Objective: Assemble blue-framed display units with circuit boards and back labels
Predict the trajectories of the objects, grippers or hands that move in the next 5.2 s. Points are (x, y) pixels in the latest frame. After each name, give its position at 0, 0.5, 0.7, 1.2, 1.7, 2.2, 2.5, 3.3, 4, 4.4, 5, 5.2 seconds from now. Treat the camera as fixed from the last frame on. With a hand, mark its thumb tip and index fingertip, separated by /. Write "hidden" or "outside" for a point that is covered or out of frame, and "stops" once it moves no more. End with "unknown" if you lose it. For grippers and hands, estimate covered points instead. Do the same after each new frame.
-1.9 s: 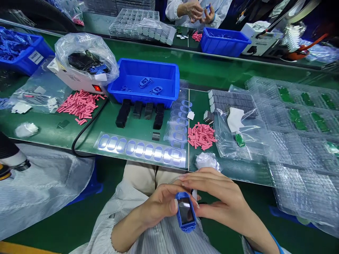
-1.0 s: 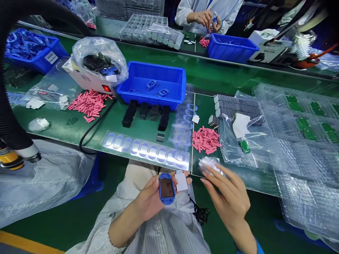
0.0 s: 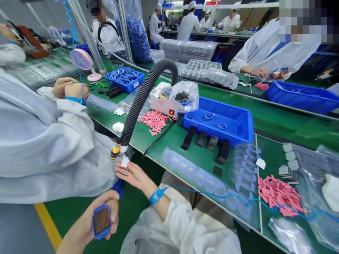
blue plastic display frame: (102, 222) (112, 168) (120, 171) (106, 172) (151, 191) (269, 222) (295, 233) (307, 243) (249, 227) (252, 227) (274, 234) (271, 233)
white backlight panel: (125, 162) (124, 170) (131, 165) (124, 179) (206, 204) (316, 239) outside (300, 243) (248, 226) (252, 226) (274, 233) (271, 232)
left hand: (93, 217)/(113, 200) (115, 168)/(117, 165) (119, 169)/(122, 168) (108, 174)/(109, 167) (149, 187)/(153, 182) (258, 223)/(261, 206) (291, 242)/(286, 215) outside/(295, 224) (244, 226)/(242, 213) (246, 223)/(246, 213) (265, 227)/(268, 218) (264, 227)/(265, 218)
right hand: (126, 161)/(120, 162) (126, 168)/(121, 168) (130, 164)/(126, 163) (123, 178)/(120, 181) (218, 214)/(200, 198) (335, 248)/(295, 226) outside outside/(300, 248) (281, 200)/(277, 196) (293, 203)/(296, 208) (303, 243)/(302, 249) (299, 241)/(296, 245)

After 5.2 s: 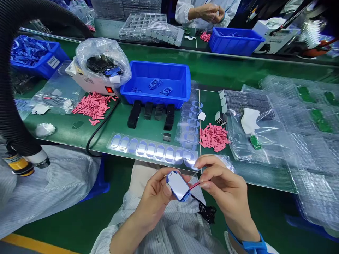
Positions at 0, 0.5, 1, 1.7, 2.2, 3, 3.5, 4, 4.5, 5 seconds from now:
blue plastic display frame: (178, 186) (177, 187) (178, 185) (181, 179) (181, 179) (180, 183) (195, 181) (160, 166) (181, 153) (188, 153)
white backlight panel: (178, 186) (177, 186) (177, 185) (181, 178) (179, 178) (178, 183) hidden hidden hidden hidden
pink connector strip: (195, 186) (193, 188) (185, 193) (191, 184) (191, 182) hidden hidden hidden hidden hidden
left hand: (171, 185)/(179, 173) (170, 185)/(178, 173) (172, 186)/(178, 173) (176, 184)/(174, 169) (176, 185)/(175, 168) (171, 195)/(190, 192) (195, 178)/(200, 176) (157, 163)/(161, 159) (177, 147)/(183, 146) (187, 149)/(190, 142)
right hand: (200, 181)/(200, 184) (199, 183)/(197, 187) (198, 191)/(189, 188) (188, 190)/(190, 173) (187, 189)/(191, 173) (182, 190)/(185, 182) (213, 188)/(211, 180) (192, 174)/(193, 159) (193, 184)/(190, 179) (191, 162)/(192, 154)

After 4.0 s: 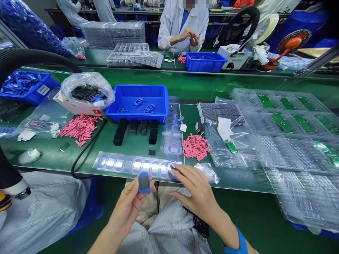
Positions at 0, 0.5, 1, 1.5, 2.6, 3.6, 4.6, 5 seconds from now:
blue plastic display frame: (144, 183) (161, 168) (166, 168) (161, 172) outside (34, 219) (119, 198) (139, 185)
blue oval faceplate film: hidden hidden hidden (179, 157) (44, 207) (66, 207) (146, 187) (176, 182)
left hand: (140, 180)/(146, 175) (156, 163)/(163, 160) (164, 164)/(169, 156) (160, 174)/(164, 165) outside/(7, 247) (28, 224)/(32, 211) (111, 195)/(124, 186) (133, 181)/(139, 175)
right hand: (175, 187)/(175, 172) (177, 198)/(173, 193) (173, 175)/(173, 167) (183, 166)/(181, 156) (43, 207)/(35, 214) (66, 205)/(59, 213) (158, 184)/(137, 183) (178, 186)/(169, 172)

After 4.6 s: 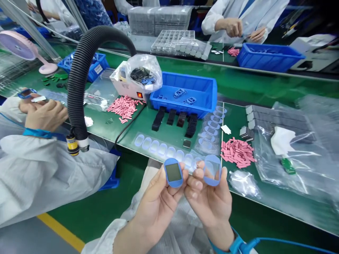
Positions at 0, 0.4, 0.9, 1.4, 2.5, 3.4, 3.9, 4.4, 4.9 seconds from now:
blue plastic display frame: (173, 173) (187, 168) (195, 173) (198, 177) (204, 181) (206, 185) (206, 190) (204, 179) (207, 178)
blue oval faceplate film: (211, 170) (236, 176) (202, 175) (200, 177) (203, 179) (206, 181) hidden hidden hidden
left hand: (167, 168)/(176, 163) (179, 162)/(189, 158) (192, 173)/(196, 165) (195, 182)/(197, 171) (200, 186)/(213, 175) (195, 186)/(204, 182) (200, 189)/(204, 183) (199, 180)/(200, 175) (204, 182)/(206, 172)
right hand: (225, 171)/(203, 164) (241, 181)/(227, 165) (201, 185)/(211, 168) (199, 187)/(215, 172) (208, 180)/(206, 179) (204, 188)/(216, 177) (215, 190)/(216, 188) (209, 185)/(209, 180) (199, 179)/(211, 170)

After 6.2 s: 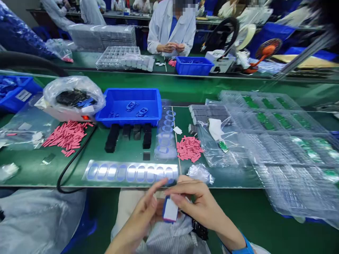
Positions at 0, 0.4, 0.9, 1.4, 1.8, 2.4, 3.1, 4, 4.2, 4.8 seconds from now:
blue plastic display frame: (170, 210) (179, 204) (169, 203) (149, 202) (139, 203) (134, 210) (140, 203) (148, 209) (150, 209) (159, 198)
white backlight panel: (171, 210) (165, 204) (171, 197) (161, 193) (157, 191) hidden hidden hidden hidden hidden
pink connector strip: (169, 220) (169, 214) (177, 206) (167, 200) hidden hidden hidden hidden hidden hidden
green circuit board: (223, 146) (226, 145) (198, 169) (173, 182) (171, 186) (156, 197) (155, 197) (159, 208) (160, 210) (163, 197)
left hand: (157, 195)/(167, 179) (158, 198)/(169, 188) (165, 196)/(174, 183) (155, 191)/(164, 178) (154, 196)/(155, 179) (159, 207)/(153, 184) (162, 199)/(156, 186) (162, 207)/(162, 195) (162, 205)/(162, 193) (170, 206)/(163, 182)
right hand: (171, 194)/(162, 195) (220, 150)/(222, 146) (208, 167)/(202, 163) (178, 188)/(172, 178) (176, 194)/(171, 178) (167, 201)/(158, 188) (174, 198)/(158, 192) (171, 198)/(167, 194) (173, 200)/(169, 195) (176, 190)/(173, 182)

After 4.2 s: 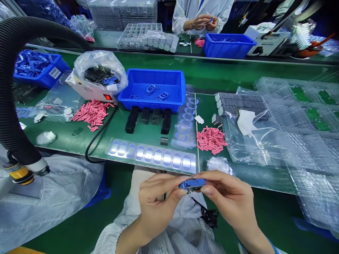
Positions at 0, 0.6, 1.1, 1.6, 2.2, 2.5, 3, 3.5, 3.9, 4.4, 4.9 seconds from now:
blue plastic display frame: (192, 184) (204, 175) (204, 174) (203, 110) (264, 62) (264, 62) (264, 62) (264, 62) (264, 62) hidden hidden
green circuit board: (193, 188) (203, 177) (204, 177) (203, 109) (264, 60) (264, 60) (264, 60) (264, 60) (264, 60) hidden hidden
dark LCD glass panel: (164, 141) (164, 141) (164, 141) (164, 141) (164, 141) (164, 141) (164, 141) (163, 140) (170, 169) (182, 201) (192, 202)
left hand: (185, 186)/(188, 175) (191, 188)/(188, 164) (189, 186)/(189, 167) (172, 156)/(167, 138) (168, 152)/(169, 146) (167, 153)/(172, 148) (186, 187)/(192, 168) (171, 202)/(179, 199) (149, 186)/(173, 182) (187, 222)/(194, 192) (204, 226)/(206, 195)
right hand: (199, 184)/(194, 178) (201, 174)/(198, 166) (197, 184)/(194, 167) (201, 121)/(199, 115) (213, 83)/(216, 80) (213, 104)/(213, 102) (196, 158)/(189, 151) (161, 142)/(162, 139) (162, 169)/(163, 171) (195, 190)/(192, 199) (205, 189)/(202, 198)

